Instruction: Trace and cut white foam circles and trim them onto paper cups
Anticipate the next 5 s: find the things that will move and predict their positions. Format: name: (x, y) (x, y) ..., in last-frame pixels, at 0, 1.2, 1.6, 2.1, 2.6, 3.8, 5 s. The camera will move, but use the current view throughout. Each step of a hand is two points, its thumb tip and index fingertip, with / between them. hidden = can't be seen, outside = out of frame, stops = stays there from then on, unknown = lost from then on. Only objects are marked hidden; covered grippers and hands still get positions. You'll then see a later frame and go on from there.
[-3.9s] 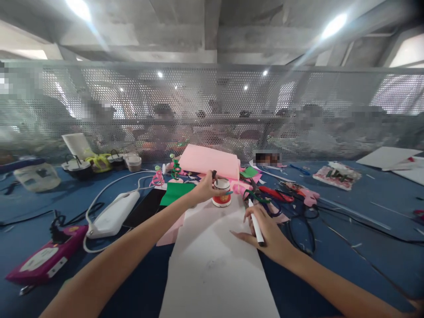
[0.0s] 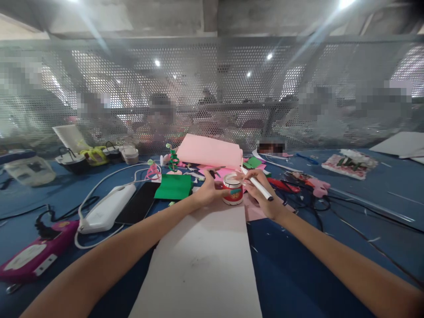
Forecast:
white marker: (259, 186) (261, 191) (276, 183) (283, 175) (280, 179) (258, 191) (258, 194)
right hand: (246, 184)/(247, 182) (248, 190)/(245, 188) (264, 174)/(258, 171) (281, 161)/(273, 173) (277, 164)/(270, 179) (249, 183)/(250, 194) (248, 190)/(250, 200)

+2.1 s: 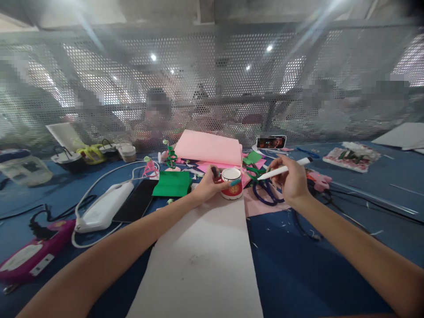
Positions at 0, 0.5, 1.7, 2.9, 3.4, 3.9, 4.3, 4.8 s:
white marker: (283, 170) (280, 174) (258, 186) (257, 190) (260, 186) (262, 182) stops
right hand: (281, 155)/(273, 167) (277, 158)/(270, 174) (248, 178)/(249, 190) (247, 186)/(249, 196) (248, 181)/(251, 191) (252, 175)/(250, 183) stops

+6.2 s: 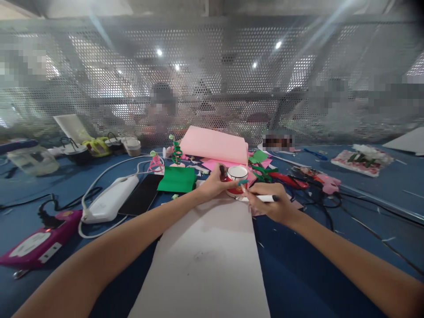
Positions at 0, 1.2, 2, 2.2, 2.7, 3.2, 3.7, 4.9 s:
white marker: (258, 199) (264, 200) (244, 204) (242, 204) (236, 206) (246, 204) (279, 169) (249, 160)
right hand: (247, 193)/(247, 203) (251, 193)/(253, 203) (237, 207)/(233, 202) (235, 206)/(230, 202) (231, 206)/(227, 204) (241, 205)/(238, 206) (273, 164)/(275, 168) (238, 162)/(246, 168)

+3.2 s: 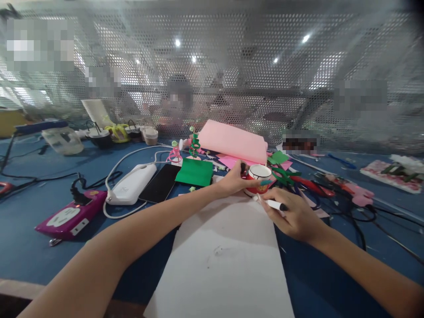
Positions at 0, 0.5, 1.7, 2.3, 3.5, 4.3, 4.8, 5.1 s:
white marker: (272, 203) (312, 171) (271, 158) (280, 163) (286, 169) (281, 164) stops
right hand: (265, 204)/(262, 204) (306, 165)/(306, 169) (258, 159)/(266, 167) (271, 160)/(273, 169) (279, 163)/(284, 174) (274, 160)/(277, 171) (270, 163)/(272, 170) (273, 162)/(274, 171)

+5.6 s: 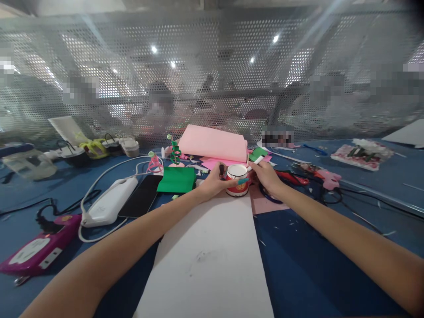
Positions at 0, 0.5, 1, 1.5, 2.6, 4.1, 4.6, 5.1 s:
red paper cup: (237, 180) (237, 180) (238, 180) (238, 179) (220, 161) hidden (208, 163) (201, 161)
white marker: (255, 163) (270, 159) (272, 159) (271, 159) (285, 154) (287, 151) (261, 173) (257, 175)
white foam sheet: (207, 251) (207, 251) (207, 251) (207, 251) (207, 251) (217, 220) (217, 231) (215, 232)
teal pen: (240, 181) (240, 181) (240, 181) (240, 181) (219, 159) hidden (212, 162) (223, 170)
black marker cap: (221, 169) (222, 168) (222, 168) (223, 168) (202, 162) hidden (197, 157) (211, 165)
left hand: (242, 181)/(225, 174) (242, 181)/(227, 173) (241, 180)/(227, 173) (241, 181)/(228, 173) (219, 159)/(209, 158) unknown
right hand: (247, 162)/(251, 169) (270, 151)/(271, 161) (272, 151)/(272, 160) (270, 151)/(272, 160) (277, 151)/(275, 150) (254, 167)/(281, 154) (244, 178)/(254, 171) (242, 182)/(251, 175)

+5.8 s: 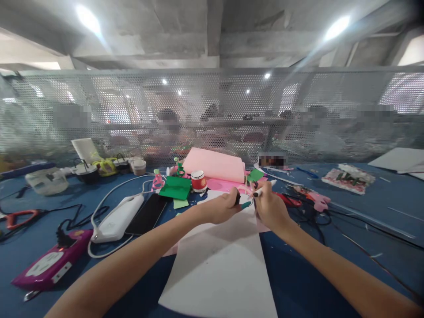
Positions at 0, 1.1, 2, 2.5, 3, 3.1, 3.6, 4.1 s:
white marker: (264, 188) (262, 197) (263, 200) (264, 204) (264, 207) (263, 207) (241, 215) (245, 213)
white foam sheet: (221, 247) (221, 247) (221, 247) (221, 247) (221, 247) (221, 247) (221, 247) (228, 241)
large pink foam sheet: (214, 164) (214, 164) (214, 164) (214, 164) (214, 164) (214, 164) (217, 163) (222, 151)
teal pen: (242, 206) (242, 201) (234, 208) (241, 207) (248, 206) (249, 205) hidden hidden
black marker cap: (237, 199) (245, 201) (245, 203) (246, 207) (247, 211) (249, 210) (234, 226) (238, 230)
left hand: (240, 208)/(236, 205) (249, 201)/(243, 222) (244, 201)/(238, 213) unknown
right hand: (256, 193)/(255, 189) (250, 201)/(253, 195) (253, 203)/(256, 201) (253, 204)/(255, 203) (250, 210)/(252, 207) (250, 210)/(252, 206) (234, 213)/(239, 213) (238, 216)/(239, 215)

